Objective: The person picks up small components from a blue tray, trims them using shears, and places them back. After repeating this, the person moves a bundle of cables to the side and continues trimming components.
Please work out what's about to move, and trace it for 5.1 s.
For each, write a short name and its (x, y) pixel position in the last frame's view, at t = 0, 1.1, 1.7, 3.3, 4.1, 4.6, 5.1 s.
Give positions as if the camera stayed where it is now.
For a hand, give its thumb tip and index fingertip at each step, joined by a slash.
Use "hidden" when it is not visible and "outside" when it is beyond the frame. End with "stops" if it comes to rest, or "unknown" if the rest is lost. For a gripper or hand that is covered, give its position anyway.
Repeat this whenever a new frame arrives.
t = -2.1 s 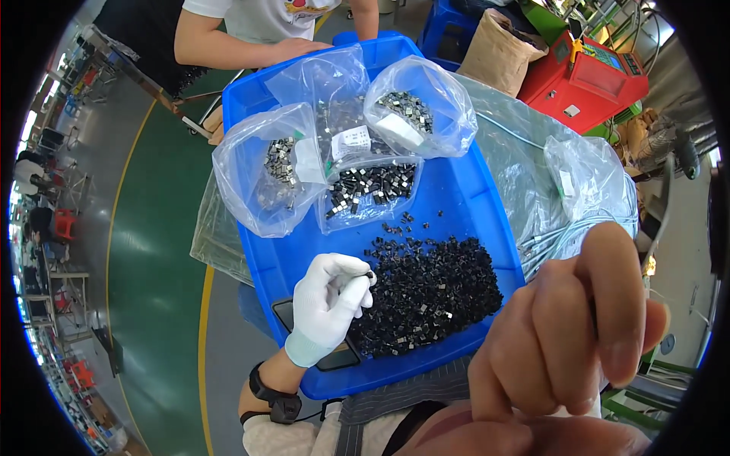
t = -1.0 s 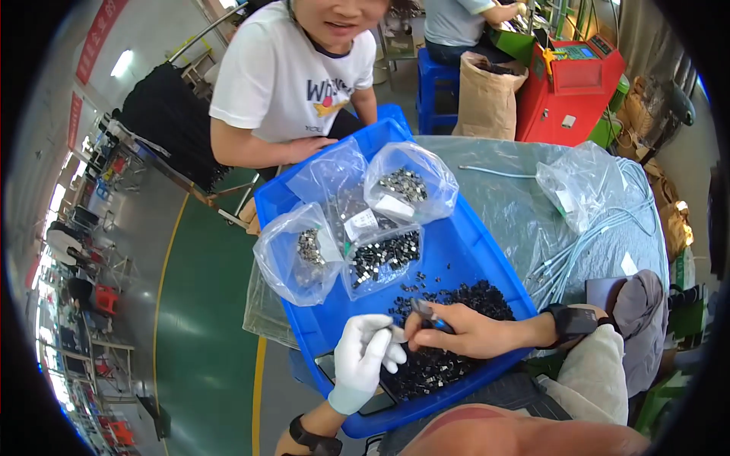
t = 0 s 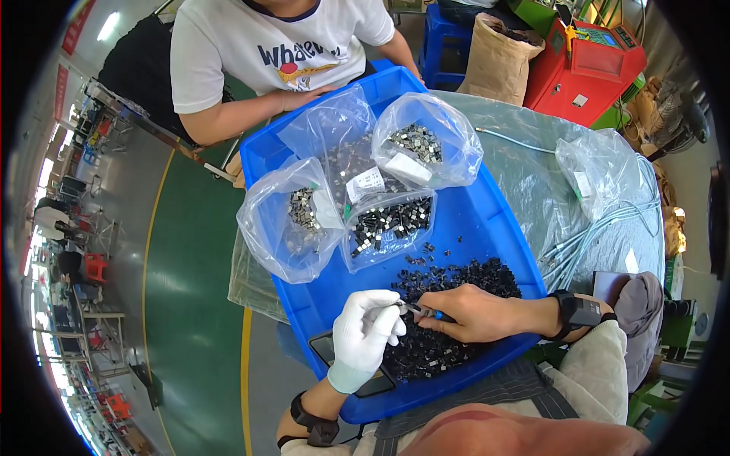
blue-handled shears: (431, 312) (423, 311) (426, 310) (439, 297) (430, 303) (430, 317) (431, 307)
left hand: (393, 308)/(392, 295) (386, 302)/(385, 287) (391, 296)/(393, 288) (400, 306)/(390, 277) (402, 313)/(391, 288) stops
right hand: (426, 325)/(424, 312) (415, 328)/(416, 314) (419, 326)/(421, 309) (448, 304)/(435, 279) (449, 307)/(436, 285) (433, 334)/(435, 314) (439, 314)/(436, 296)

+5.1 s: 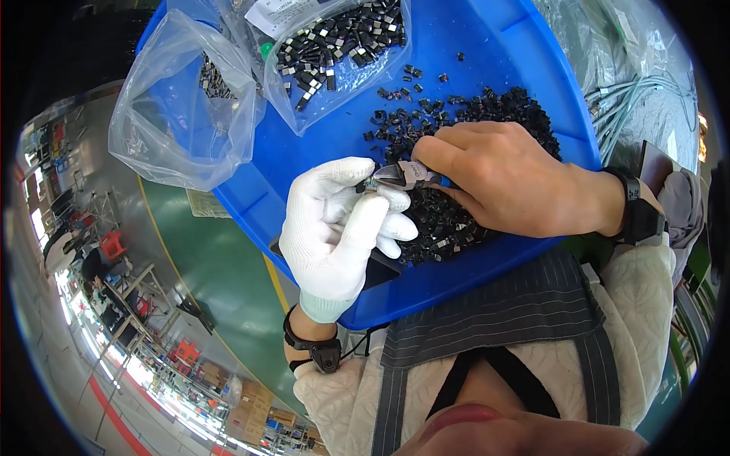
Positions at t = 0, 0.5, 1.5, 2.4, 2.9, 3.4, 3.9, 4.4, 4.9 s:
blue-handled shears: (430, 177) (427, 179) (432, 210) (430, 199) (437, 198) (423, 193) (414, 254) (414, 268) (425, 250)
small black and metal connector: (370, 185) (372, 185) (365, 201) (365, 189) (365, 192) (364, 177) hidden hidden hidden
left hand: (373, 200)/(355, 161) (373, 204)/(352, 163) (359, 213)/(354, 154) (368, 198)/(367, 179) (366, 198)/(346, 188) (349, 189)/(341, 171) outside (340, 72)/(333, 61) (309, 98)/(308, 88)
right hand: (443, 186)/(435, 160) (444, 192)/(433, 168) (433, 243)/(439, 236) (424, 230)/(432, 209) (436, 227)/(444, 210) (436, 218)/(431, 194) (435, 261)/(427, 234) (438, 269)/(430, 245) (445, 255)/(437, 230)

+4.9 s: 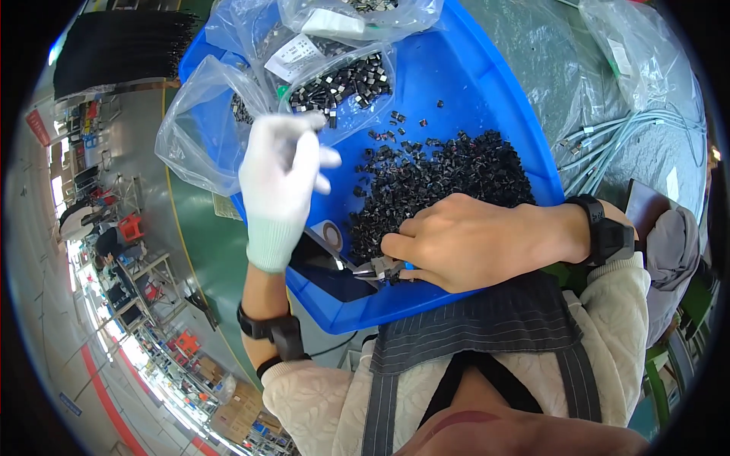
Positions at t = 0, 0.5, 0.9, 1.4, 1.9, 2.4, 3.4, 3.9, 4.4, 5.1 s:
blue-handled shears: (398, 268) (426, 198) (436, 196) (437, 197) (440, 197) (441, 196) (410, 211) (404, 194) (402, 212) (401, 223)
small black and metal connector: (318, 129) (363, 190) (389, 197) (391, 197) (394, 194) (394, 193) (367, 202) (350, 213) stops
left hand: (310, 134)/(311, 125) (358, 200)/(354, 178) (393, 211)/(380, 180) (393, 211)/(384, 179) (394, 210)/(388, 177) (391, 207)/(388, 170) (359, 212)/(350, 195) (344, 222)/(333, 206) stops
right hand: (415, 274)/(410, 252) (421, 216)/(413, 187) (428, 218)/(418, 189) (428, 223)/(415, 186) (429, 221)/(417, 187) (433, 217)/(434, 195) (396, 239)/(404, 227) (395, 217)/(403, 211) (396, 238)/(402, 217) (394, 251)/(399, 230)

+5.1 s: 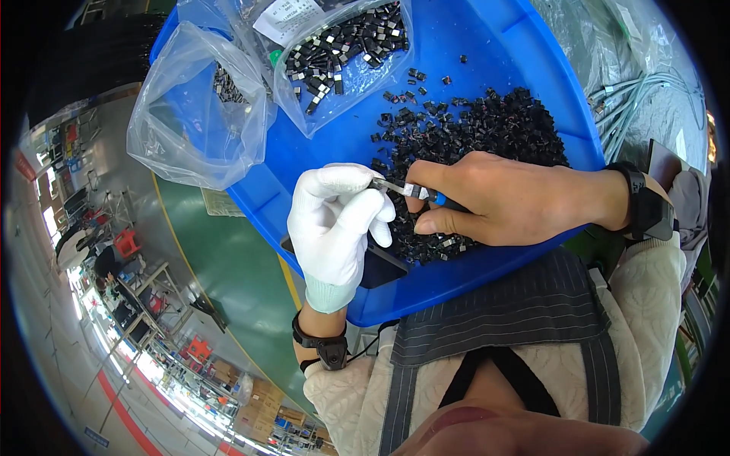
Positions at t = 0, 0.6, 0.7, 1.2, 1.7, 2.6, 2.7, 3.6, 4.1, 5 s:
blue-handled shears: (430, 195) (436, 200) (437, 201) (438, 202) (448, 210) (439, 194) (435, 196) (435, 186) stops
small black and metal connector: (378, 185) (383, 192) (385, 193) (387, 196) (400, 212) (385, 198) (383, 196) (386, 198) stops
left hand: (371, 196)/(354, 176) (390, 200)/(388, 176) (393, 203)/(393, 185) (396, 205)/(386, 186) (402, 219)/(397, 203) (401, 208)/(378, 168) (372, 190)/(400, 166) (367, 190)/(387, 165) (369, 192)/(391, 168) (373, 193)/(396, 169)
right hand: (426, 228)/(426, 204) (433, 231)/(429, 198) (434, 233)/(432, 198) (436, 238)/(427, 200) (454, 238)/(442, 203) (438, 229)/(432, 195) (436, 220)/(428, 185) (460, 171)/(420, 153) (462, 164)/(425, 149) (461, 171)/(432, 150)

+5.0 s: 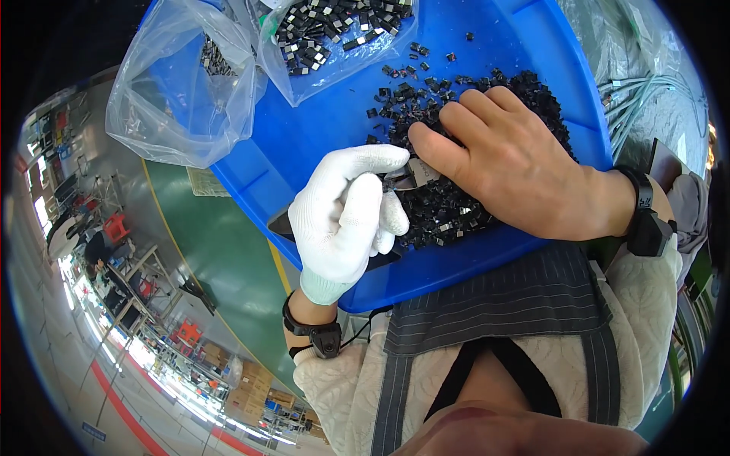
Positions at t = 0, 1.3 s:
blue-handled shears: (435, 170) (413, 163)
small black and metal connector: (386, 181) (362, 172)
left hand: (366, 176)/(390, 150) (337, 159)/(374, 135)
right hand: (459, 154)/(429, 132) (439, 158)/(415, 133)

